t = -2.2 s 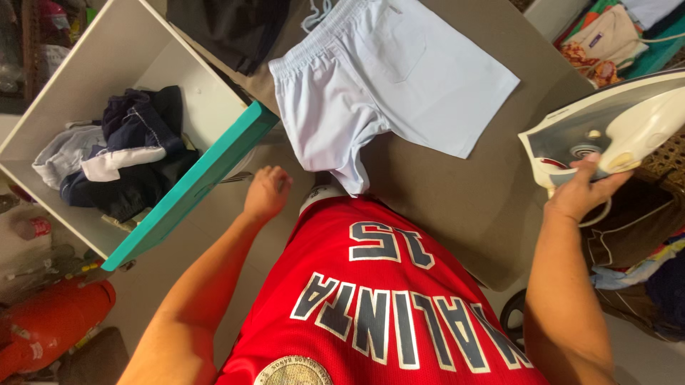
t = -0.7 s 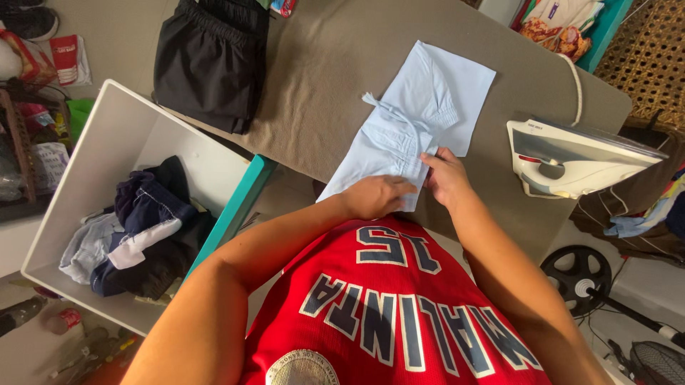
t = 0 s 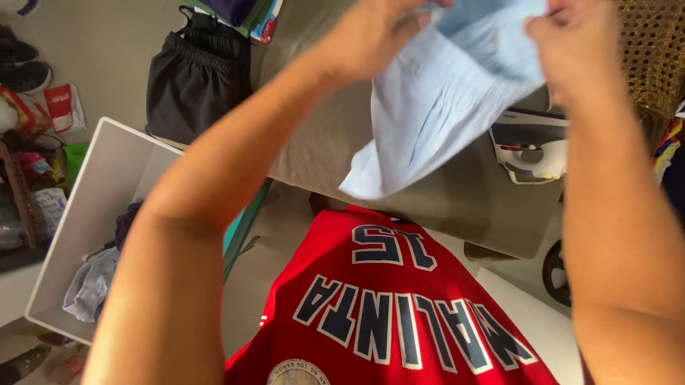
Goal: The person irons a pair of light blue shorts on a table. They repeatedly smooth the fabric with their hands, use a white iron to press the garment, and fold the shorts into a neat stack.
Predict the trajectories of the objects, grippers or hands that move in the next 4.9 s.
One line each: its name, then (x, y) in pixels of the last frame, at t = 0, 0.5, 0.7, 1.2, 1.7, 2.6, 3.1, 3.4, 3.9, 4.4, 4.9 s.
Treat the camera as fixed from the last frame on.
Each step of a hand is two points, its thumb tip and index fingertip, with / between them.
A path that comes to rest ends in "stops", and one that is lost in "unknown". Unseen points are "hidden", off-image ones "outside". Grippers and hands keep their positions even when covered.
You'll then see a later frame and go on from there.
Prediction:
light blue shorts: (449, 91) (474, 38) (466, 54) (385, 58) (336, 104) (303, 66) (307, 70) (324, 78) (320, 98) (320, 95) (360, 112)
right hand: (527, 24)/(532, 21) (637, 3)/(623, 21) (644, 1)/(636, 20) (416, 181)/(414, 160) (415, 126)/(423, 114) unknown

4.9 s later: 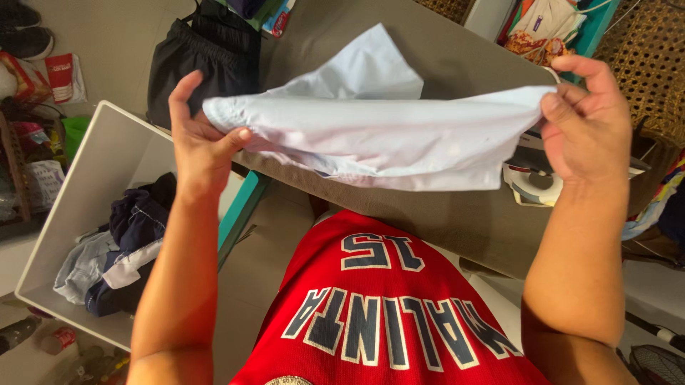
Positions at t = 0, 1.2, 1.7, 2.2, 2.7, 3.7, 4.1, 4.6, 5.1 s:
light blue shorts: (369, 126) (363, 113) (363, 105) (372, 138) (379, 134) (386, 133) (381, 139) stops
left hand: (244, 123)/(209, 80) (281, 152)/(270, 143) (277, 125)/(278, 125) (281, 161)/(282, 160) (307, 107)/(291, 102) (306, 153)/(294, 151) (294, 174)/(288, 173) (299, 153)/(286, 134) (345, 100)/(350, 81)
right hand: (542, 99)/(557, 77) (458, 122)/(461, 116) (443, 61)/(447, 58) (448, 197)/(449, 194) (456, 122)/(459, 129) (457, 171)/(469, 158) (455, 181)/(466, 167) (455, 173)/(473, 153) (453, 117)/(452, 107)

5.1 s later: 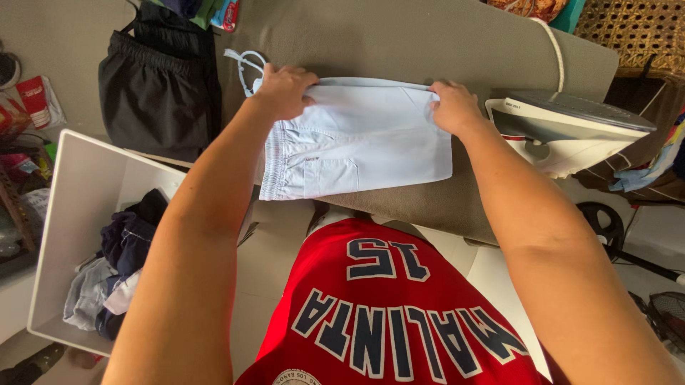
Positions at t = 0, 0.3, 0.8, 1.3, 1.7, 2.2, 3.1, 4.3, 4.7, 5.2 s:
light blue shorts: (356, 137) (359, 132) (363, 79) (360, 121) (362, 127) (364, 127) (360, 131) (356, 130) (375, 60) (367, 115)
left hand: (313, 102)/(315, 80) (302, 92)/(297, 70) (273, 63)/(266, 47) (281, 173)/(293, 160) (339, 175)/(346, 153) (310, 184)/(311, 175) (322, 170)/(329, 155) (313, 79)/(316, 63) (287, 54)/(278, 42) (299, 161)/(305, 151)
right hand: (432, 104)/(431, 92) (436, 105)/(441, 87) (475, 70)/(487, 62) (440, 188)/(432, 178) (407, 181)/(402, 160) (407, 186)/(412, 179) (419, 167)/(418, 154) (432, 118)/(440, 104) (515, 68)/(512, 50) (437, 183)/(420, 163)

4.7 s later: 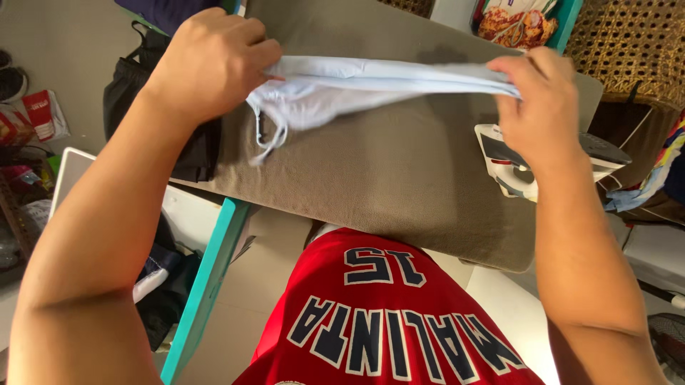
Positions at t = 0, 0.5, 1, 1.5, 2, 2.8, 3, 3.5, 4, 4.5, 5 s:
light blue shorts: (359, 86) (356, 132) (352, 132) (353, 132) (351, 136) (350, 134) (350, 132) (349, 133) (353, 136) stops
left hand: (272, 79)/(262, 68) (288, 178)/(294, 168) (328, 180)/(344, 160) (358, 204)/(361, 162) (345, 194)/(341, 178) (350, 175)/(356, 162) (395, 199)/(406, 188) (422, 216)/(429, 205) (431, 206)/(423, 200) (437, 213)/(427, 204) (430, 212)/(427, 203)
right hand: (497, 95)/(493, 78) (425, 200)/(409, 180) (400, 200)/(393, 178) (386, 208)/(384, 174) (417, 177)/(419, 173) (433, 165)/(443, 157) (429, 154)/(441, 152) (426, 149)/(444, 142) (434, 153)/(451, 141) (436, 155)/(446, 143) (428, 178)/(422, 162)

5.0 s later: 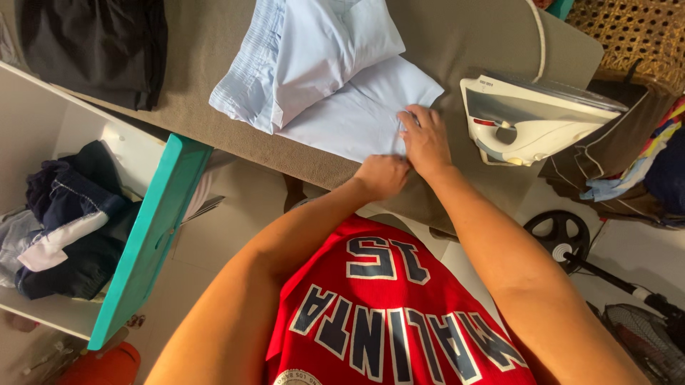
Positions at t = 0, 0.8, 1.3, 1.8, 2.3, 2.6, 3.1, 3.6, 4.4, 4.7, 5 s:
left hand: (402, 172)/(400, 162) (348, 142)/(344, 86) (367, 147)/(357, 103) (338, 147)/(317, 108) (318, 148)/(327, 124) (317, 142)/(324, 130) (319, 131)/(323, 125) (336, 139)/(327, 123) (346, 144)/(349, 100) (336, 135)/(345, 101) (339, 165)/(343, 102)
right hand: (404, 134)/(400, 114) (390, 171)/(387, 117) (390, 173)/(392, 118) (461, 176)/(473, 171) (386, 128)/(374, 111) (378, 109)/(349, 89) (376, 108)/(339, 89) (378, 117)/(342, 88) (387, 169)/(385, 157) (391, 166)/(389, 157) (394, 177)/(389, 168)

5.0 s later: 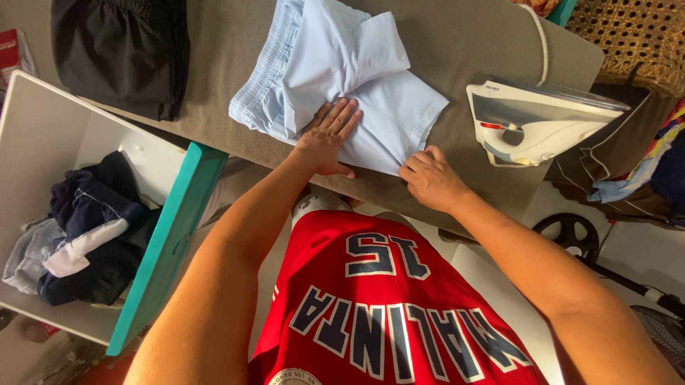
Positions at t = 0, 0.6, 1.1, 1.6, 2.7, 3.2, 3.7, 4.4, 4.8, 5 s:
light blue shorts: (338, 88) (340, 90) (338, 95) (342, 95) (327, 101) (318, 97) (314, 98) (334, 98) stops
white clothes iron: (534, 123) (534, 123) (534, 123) (534, 123) (462, 129) (413, 118) (406, 109) (416, 111) (397, 93) (390, 84)
left hand: (354, 173)/(358, 112) (352, 172)/(379, 149) (369, 147)/(387, 132) (377, 143)/(407, 122) (335, 56)/(330, 50) (321, 56)/(317, 57) (311, 100)/(305, 96) (331, 58)/(332, 50) (325, 40)/(317, 30) (318, 35)/(314, 22)
right hand: (409, 184)/(404, 175) (426, 118)/(448, 94) (437, 114)/(446, 105) (434, 126)/(456, 105) (469, 136)/(491, 124) (409, 110)/(433, 103) (401, 103)/(425, 93) (419, 106)/(439, 104) (399, 85)/(422, 80) (393, 77)/(416, 74)

